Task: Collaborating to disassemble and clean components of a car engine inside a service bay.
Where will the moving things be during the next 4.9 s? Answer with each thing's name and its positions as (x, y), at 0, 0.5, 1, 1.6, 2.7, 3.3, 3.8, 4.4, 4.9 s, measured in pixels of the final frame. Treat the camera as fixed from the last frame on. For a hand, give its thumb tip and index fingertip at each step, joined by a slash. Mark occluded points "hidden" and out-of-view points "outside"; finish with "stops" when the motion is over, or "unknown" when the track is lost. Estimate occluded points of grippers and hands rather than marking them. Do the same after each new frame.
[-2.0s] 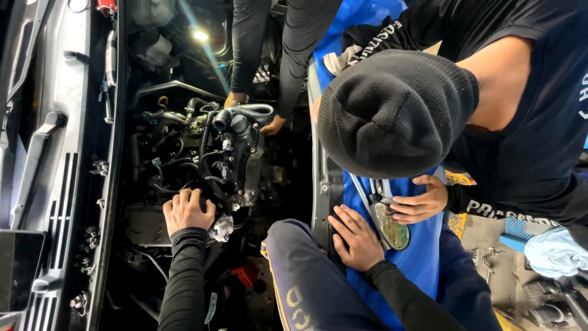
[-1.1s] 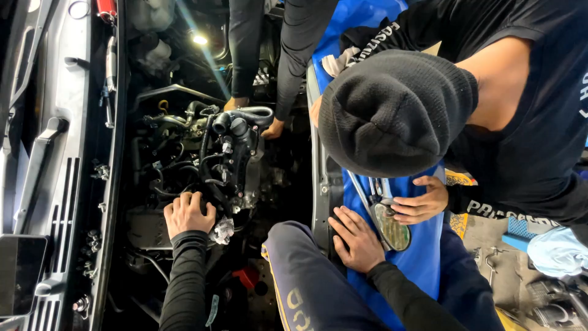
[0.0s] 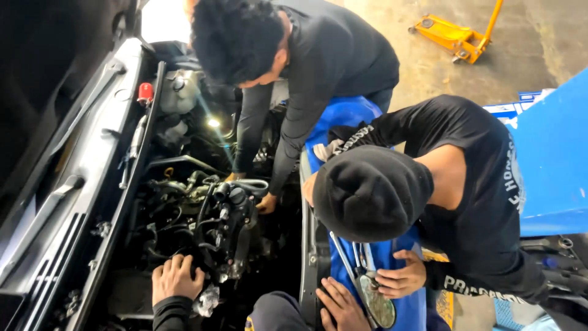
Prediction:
long steel bolt: (126, 175) (126, 175) (126, 175) (126, 175) (127, 173) (90, 196) (288, 309) (306, 310) (180, 282)
left hand: (198, 267)/(189, 256) (198, 264)/(190, 253) (201, 264)/(193, 254) (202, 263)/(193, 252) (128, 181)/(114, 184) (119, 199)/(116, 199) (291, 320)/(296, 317) (298, 309)/(305, 309) (178, 290)/(173, 284)
right hand: (323, 309)/(320, 290) (323, 304)/(318, 283) (324, 305)/(320, 285) (325, 305)/(321, 286) (324, 311)/(320, 288) (321, 316)/(317, 293) (315, 308)/(306, 297) (328, 318)/(320, 305) outside/(361, 322)

